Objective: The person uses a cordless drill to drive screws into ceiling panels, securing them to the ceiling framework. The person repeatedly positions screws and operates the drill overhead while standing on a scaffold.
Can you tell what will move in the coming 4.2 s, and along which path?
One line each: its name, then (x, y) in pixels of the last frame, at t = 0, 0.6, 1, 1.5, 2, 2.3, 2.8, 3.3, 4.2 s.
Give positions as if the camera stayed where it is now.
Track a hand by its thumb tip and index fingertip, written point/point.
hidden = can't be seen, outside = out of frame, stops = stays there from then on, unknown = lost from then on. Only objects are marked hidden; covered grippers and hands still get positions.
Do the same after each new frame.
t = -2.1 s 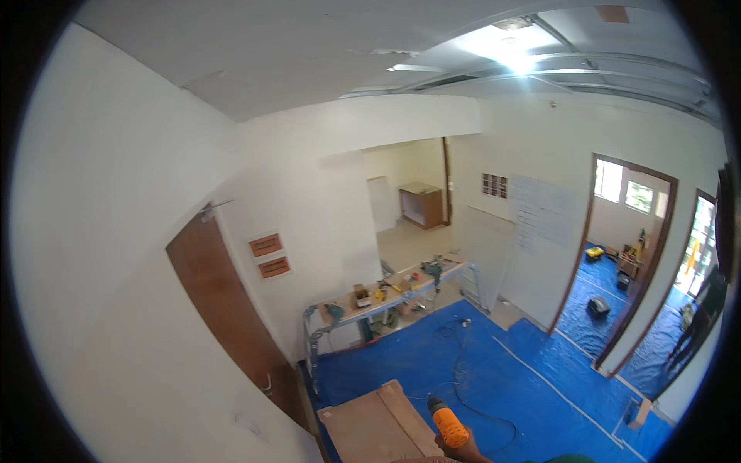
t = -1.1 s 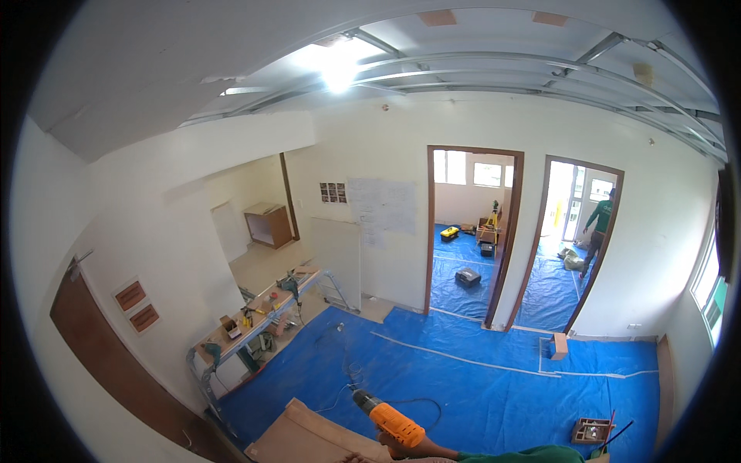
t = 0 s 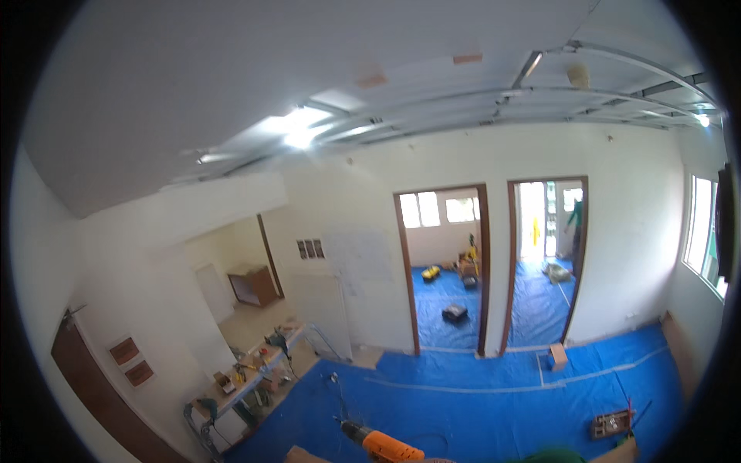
orange cordless drill: hidden hidden hidden (427, 411) (438, 387) (424, 392) (424, 376) (430, 316) (418, 174)
black screw: hidden hidden hidden hidden hidden hidden (402, 370) (404, 306) (417, 92)
left hand: (373, 458)/(378, 459) (387, 448)/(390, 448) outside outside (369, 431)/(370, 427) (381, 395)/(374, 391) (397, 367)/(390, 363) (398, 307)/(397, 304) (417, 78)/(423, 87)

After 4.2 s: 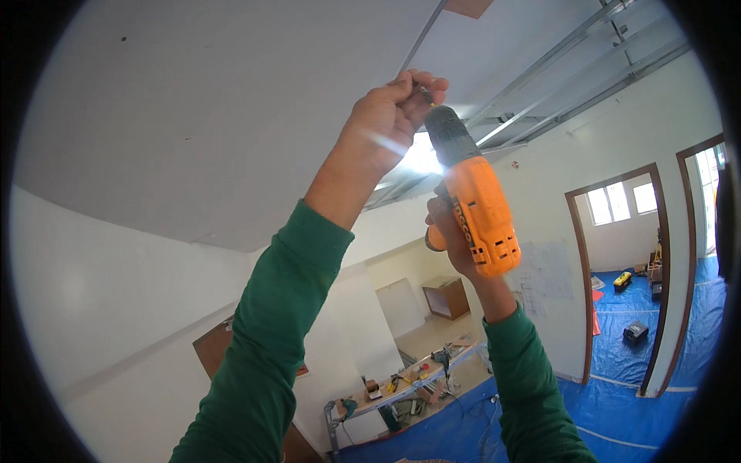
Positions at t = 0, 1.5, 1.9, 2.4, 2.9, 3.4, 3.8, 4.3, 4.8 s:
orange cordless drill: (475, 203) (499, 101) (499, 89) (505, 93) (497, 92) (499, 90) (498, 85) (501, 78) (499, 75)
black screw: (421, 88) (442, 9) (438, 4) (448, 7) (440, 8) (441, 4) outside hidden hidden
left hand: (407, 73)/(427, 76) (444, 2)/(453, 17) outside/(452, 9) outside/(452, 7) outside/(449, 11) outside/(449, 9) (406, 4)/outside (361, 11)/outside unknown
right hand: (432, 203)/(434, 209) (459, 106)/(460, 96) (462, 95)/(464, 88) (458, 90)/(460, 89) (457, 95)/(460, 90) (456, 95)/(457, 94) (453, 95)/(455, 91) (455, 82)/(456, 88) (457, 81)/(459, 84)

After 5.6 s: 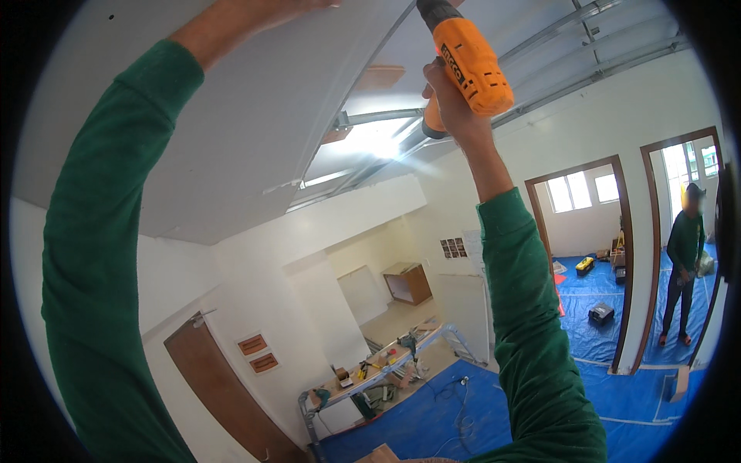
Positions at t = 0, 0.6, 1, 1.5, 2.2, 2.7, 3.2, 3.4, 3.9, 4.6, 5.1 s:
orange cordless drill: (469, 61) (470, 58) (468, 58) (467, 58) (469, 58) (468, 61) (503, 358) (465, 443) outside outside outside
right hand: (428, 71)/(431, 68) (432, 68)/(434, 62) (435, 67)/(438, 63) (434, 72)/(443, 62) (441, 72)/(451, 62) (450, 70)/(458, 54) (473, 350)/(479, 340) (452, 457)/(454, 451) outside outside outside

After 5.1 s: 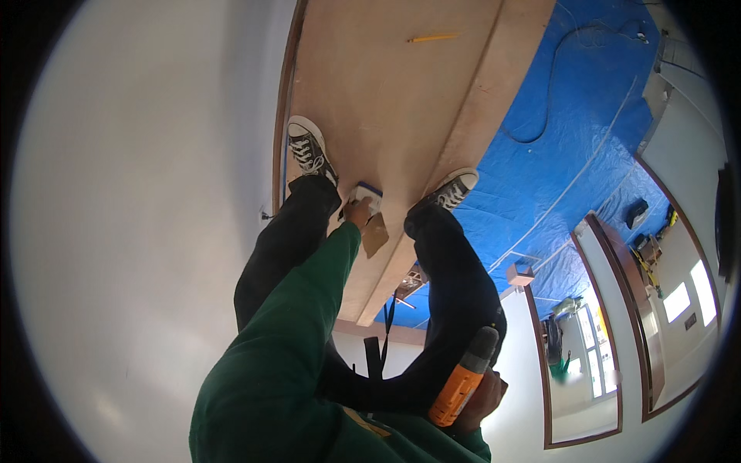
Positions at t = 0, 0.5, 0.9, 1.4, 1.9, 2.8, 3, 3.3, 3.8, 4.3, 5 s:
orange cordless drill: (460, 388) (454, 384) (448, 382) (453, 384) (448, 387) stops
small cardboard screw box: (367, 200) (429, 68) (446, 67) (438, 63) (431, 66) stops
left hand: (371, 195)/(366, 194) (411, 94)/(416, 86) (433, 72)/(423, 65) (424, 84)/(427, 75) (422, 82)/(430, 74) (428, 77)/(432, 73) (422, 77)/(427, 75) (419, 76)/(426, 74) (416, 76)/(420, 72) (426, 73)/(425, 62) (427, 60)/(431, 71)

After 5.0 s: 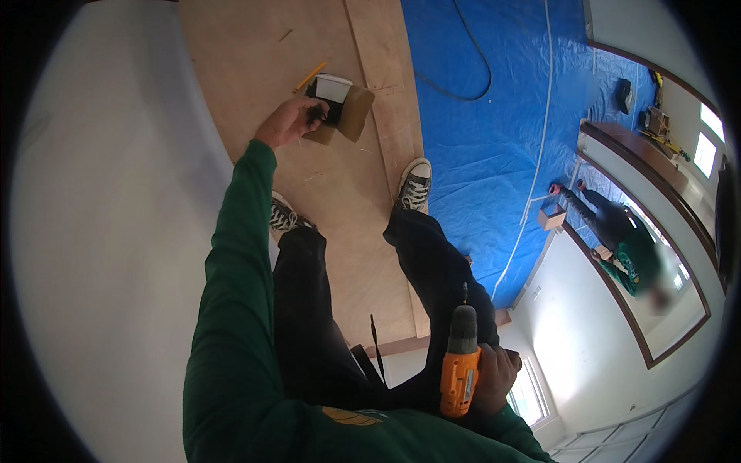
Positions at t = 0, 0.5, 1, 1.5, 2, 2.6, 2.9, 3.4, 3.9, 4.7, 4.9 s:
orange cordless drill: (460, 374) (441, 358) (425, 342) outside outside outside outside hidden hidden hidden hidden
bunch of black screws: (315, 113) (306, 136) (319, 372) hidden hidden hidden outside hidden hidden hidden outside
left hand: (316, 100)/(325, 107) (312, 112)/(317, 127) (332, 369)/(336, 342) (408, 455)/(387, 443) outside outside outside unknown
right hand: (466, 361)/(479, 348) (456, 356)/(463, 347) (428, 352)/(443, 336) outside outside outside outside unknown

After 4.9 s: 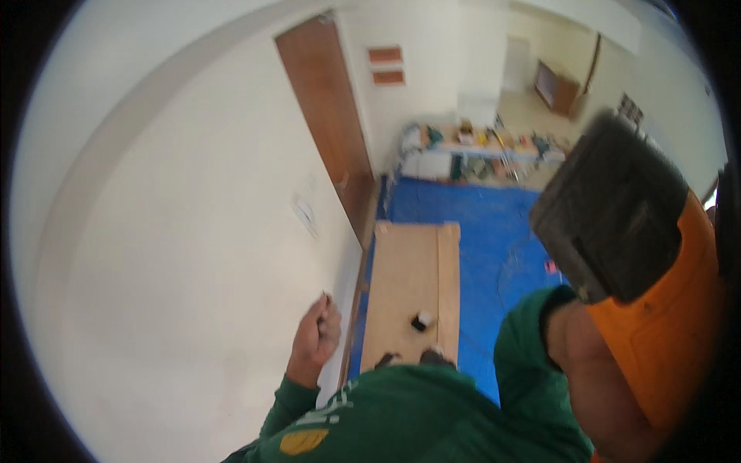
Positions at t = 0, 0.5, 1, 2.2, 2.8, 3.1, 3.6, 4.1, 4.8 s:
orange cordless drill: (654, 301) (529, 228) (400, 191) (455, 82) (421, 76) (414, 50) outside outside outside
bunch of black screws: (325, 303) (329, 285) (307, 226) (409, 35) (394, 28) outside hidden hidden hidden
black screw: hidden hidden hidden (410, 24) (399, 13) outside outside hidden hidden
left hand: (321, 298)/(325, 304) (325, 269)/(331, 274) (303, 211)/(308, 217) (408, 23)/(414, 29) (398, 13)/(403, 19) outside outside unknown

